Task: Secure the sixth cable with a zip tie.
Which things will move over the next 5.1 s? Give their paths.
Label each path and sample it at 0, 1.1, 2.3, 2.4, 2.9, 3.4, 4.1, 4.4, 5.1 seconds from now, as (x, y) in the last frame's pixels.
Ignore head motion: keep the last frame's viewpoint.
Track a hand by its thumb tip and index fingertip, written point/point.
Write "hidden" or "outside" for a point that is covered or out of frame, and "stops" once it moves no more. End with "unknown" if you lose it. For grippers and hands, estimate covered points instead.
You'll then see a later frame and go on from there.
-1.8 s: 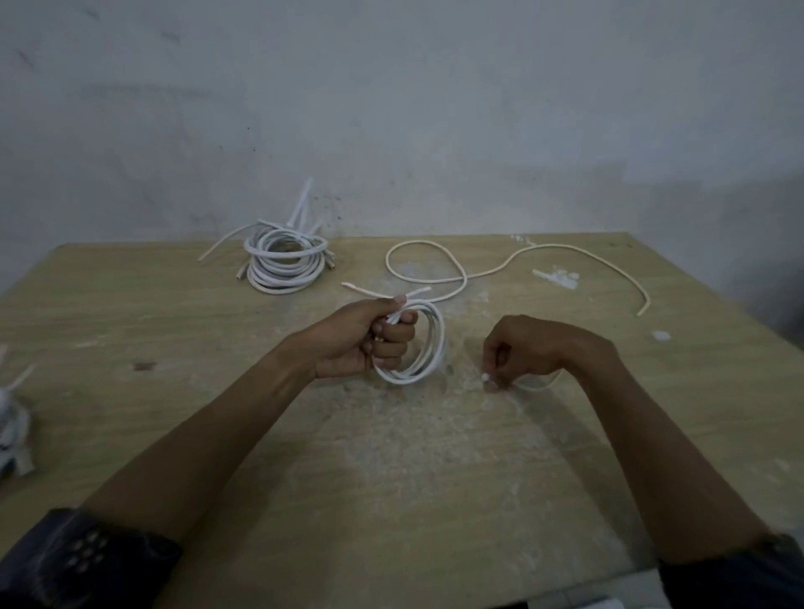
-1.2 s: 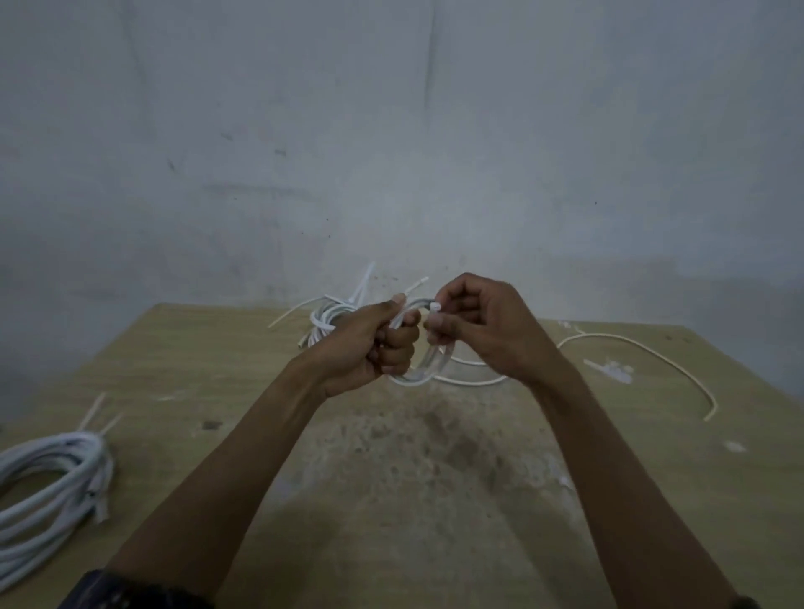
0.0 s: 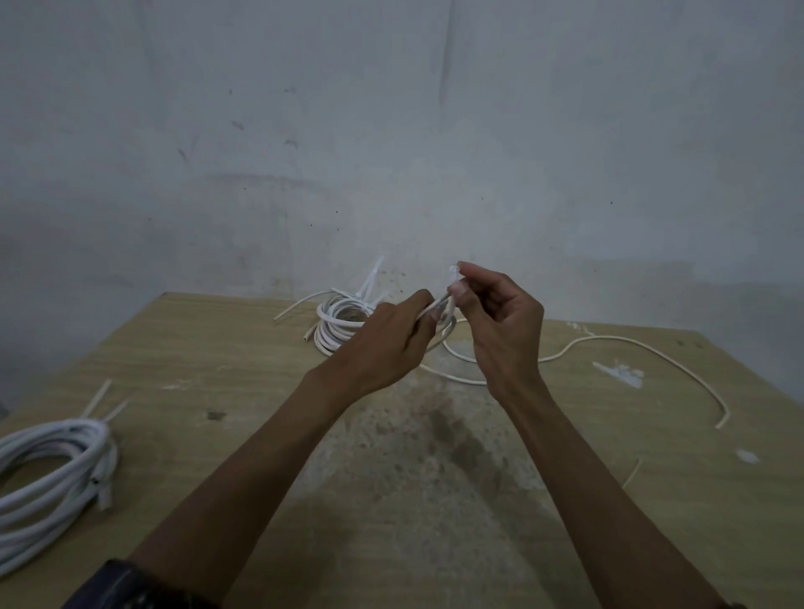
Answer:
short white cable: (435, 321) (434, 341) (332, 398) (333, 397) (331, 431) (318, 441) (327, 443) (320, 453) (330, 434)
white zip tie: (452, 284) (442, 309) (345, 357) (343, 365) (347, 377) (338, 382) (340, 380) (334, 386) (334, 346)
left hand: (436, 310)/(425, 325) (428, 327)/(421, 334) (334, 376)/(337, 367) (334, 378)/(337, 369) (337, 362)/(340, 403) (321, 370)/(309, 410) (333, 367)/(330, 410) (325, 371)/(316, 419) (327, 356)/(330, 401)
right hand: (458, 286)/(462, 266) (446, 305)/(439, 304) (351, 357)/(346, 343) (348, 365)/(343, 356) (352, 350)/(353, 346) (340, 361)/(338, 360) (340, 351)/(338, 357) (348, 355)/(345, 356) (345, 365)/(334, 399)

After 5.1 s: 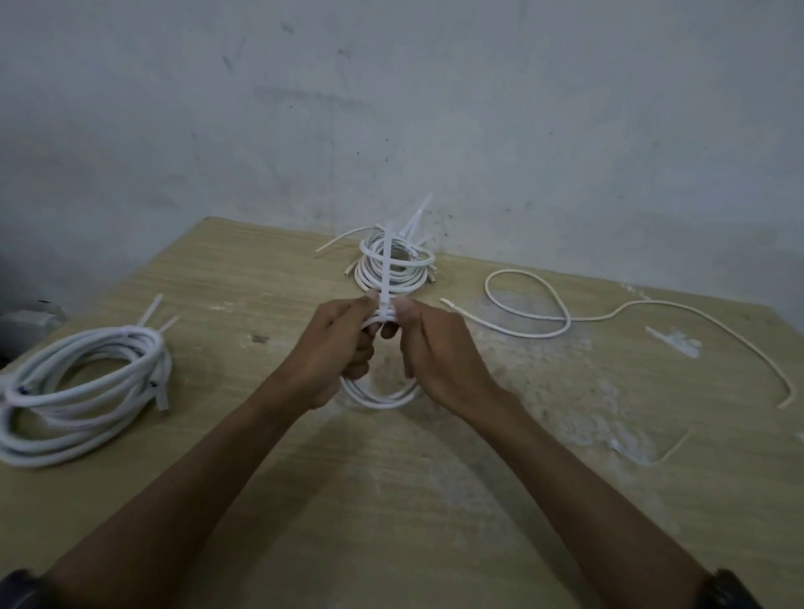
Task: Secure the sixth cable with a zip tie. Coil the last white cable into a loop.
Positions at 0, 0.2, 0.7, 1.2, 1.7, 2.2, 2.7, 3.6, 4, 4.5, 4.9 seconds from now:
short white cable: (382, 364) (393, 354) (375, 360) (372, 369) (296, 322) stops
white zip tie: (386, 279) (398, 274) (394, 280) (389, 311) (325, 287) stops
long white cable: (590, 319) (590, 319) (590, 319) (590, 319) (590, 319) (593, 317) (533, 303) (548, 335) (459, 275) (461, 245) (459, 232)
left hand: (378, 288)/(380, 334) (377, 294)/(396, 328) (380, 288)/(381, 322) (381, 308)/(382, 321) (285, 283)/(278, 263) (471, 333)/(468, 288) (403, 235)/(386, 257) (432, 250)/(460, 264) (361, 200)/(389, 206) (318, 190)/(318, 192) (437, 237)/(455, 254)
right hand: (398, 298)/(383, 333) (417, 288)/(396, 330) (395, 291)/(391, 289) (396, 298)/(394, 295) (351, 277)/(360, 286) (476, 320)/(478, 324) (527, 288)/(540, 298) (474, 261)/(464, 270) (482, 278)/(486, 295) (566, 263)/(566, 275) (495, 237)/(483, 229)

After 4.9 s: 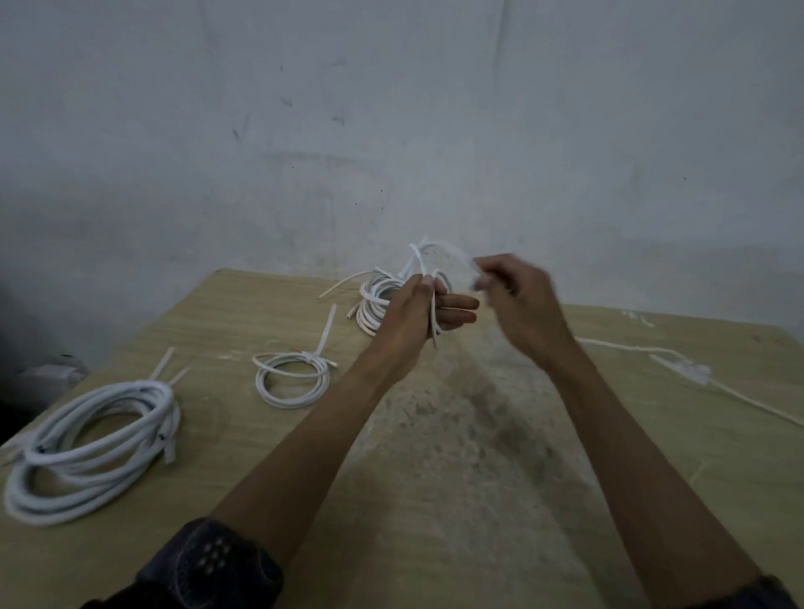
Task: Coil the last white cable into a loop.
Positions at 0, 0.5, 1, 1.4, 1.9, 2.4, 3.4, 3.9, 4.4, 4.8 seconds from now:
long white cable: (446, 276) (392, 304) (380, 283) (416, 303) (404, 283) (428, 308) (439, 318) (413, 289) (437, 299) (432, 307)
left hand: (428, 281)/(446, 296) (365, 265)/(370, 259) (343, 236)/(347, 253) (397, 268)/(393, 283) (375, 249)/(383, 263) (417, 262)/(428, 293) (418, 254)/(452, 324) (400, 256)/(406, 265) (418, 262)/(396, 291) (416, 266)/(398, 302)
right hand: (482, 279)/(470, 272) (436, 332)/(425, 324) (541, 306)/(554, 320) (582, 246)/(578, 271) (434, 328)/(440, 331) (536, 268)/(549, 279) (459, 290)/(449, 287) (430, 327)/(438, 307) (479, 296)/(487, 292) (448, 297)/(441, 294)

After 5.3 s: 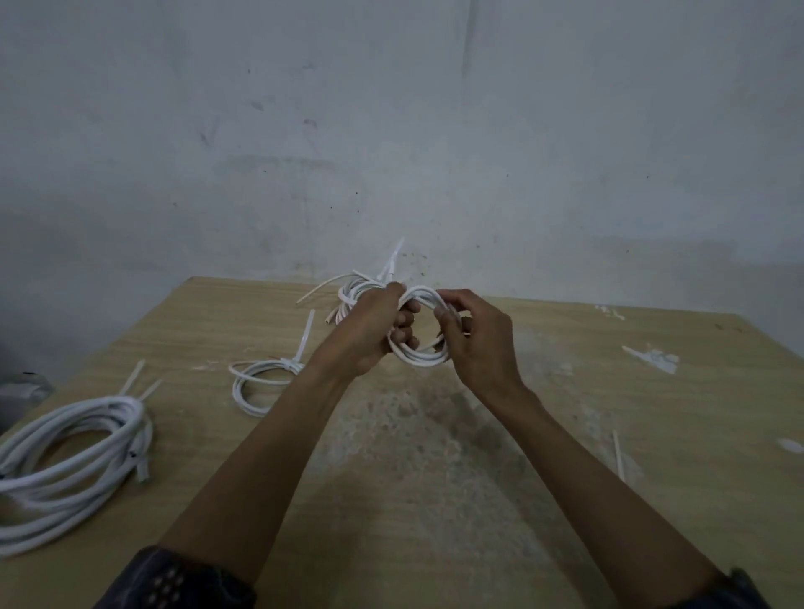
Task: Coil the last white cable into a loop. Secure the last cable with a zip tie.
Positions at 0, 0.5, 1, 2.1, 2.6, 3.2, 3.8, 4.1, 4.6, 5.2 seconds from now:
long white cable: (422, 326) (459, 368) (459, 361) (404, 311) (413, 308) (439, 312) (425, 325) (427, 324) (428, 327) (426, 350)
white zip tie: (618, 457) (618, 457) (622, 497) (445, 344) (416, 323) (451, 297) (431, 282) (448, 273) (449, 275) (446, 308)
left hand: (402, 285)/(415, 309) (465, 303)/(433, 339) (452, 320)/(429, 341) (364, 272)/(382, 298) (380, 288)/(409, 300) (450, 299)/(458, 293) (425, 274)/(437, 293) (434, 280)/(438, 299) (437, 285)/(437, 303) (440, 299)/(447, 320)
right hand: (440, 302)/(433, 293) (469, 329)/(477, 330) (597, 463)/(630, 459) (433, 310)/(410, 323) (428, 297)/(415, 316) (458, 281)/(444, 302) (438, 282)/(435, 296) (458, 274)/(446, 285) (460, 273)/(449, 285) (450, 282)/(447, 277)

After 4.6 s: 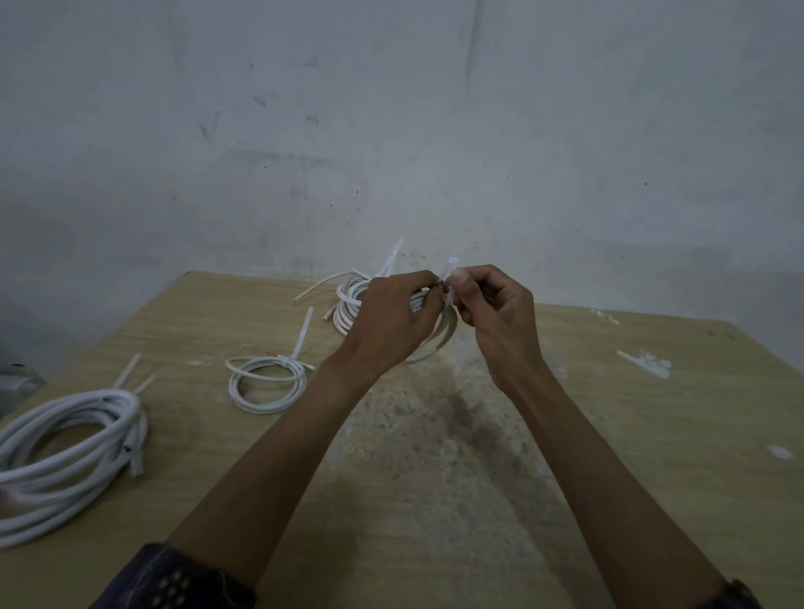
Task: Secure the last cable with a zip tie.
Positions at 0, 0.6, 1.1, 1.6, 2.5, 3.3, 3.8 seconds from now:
long white cable: (427, 326) (425, 349) (438, 359) (439, 357) (287, 358) (254, 348) (261, 343)
white zip tie: (451, 275) (446, 308) (465, 303) (478, 296) (287, 318) (230, 316) (246, 312)
left hand: (437, 285)/(437, 303) (439, 299)/(447, 320) (452, 287)/(467, 294) (461, 305)/(467, 321) (265, 319)/(256, 329) (272, 377)/(230, 332) (275, 384)/(238, 320)
right hand: (461, 273)/(449, 285) (451, 283)/(448, 277) (475, 266)/(473, 270) (499, 256)/(498, 254) (295, 331)/(308, 345) (244, 363)/(267, 349) (254, 361)/(282, 338)

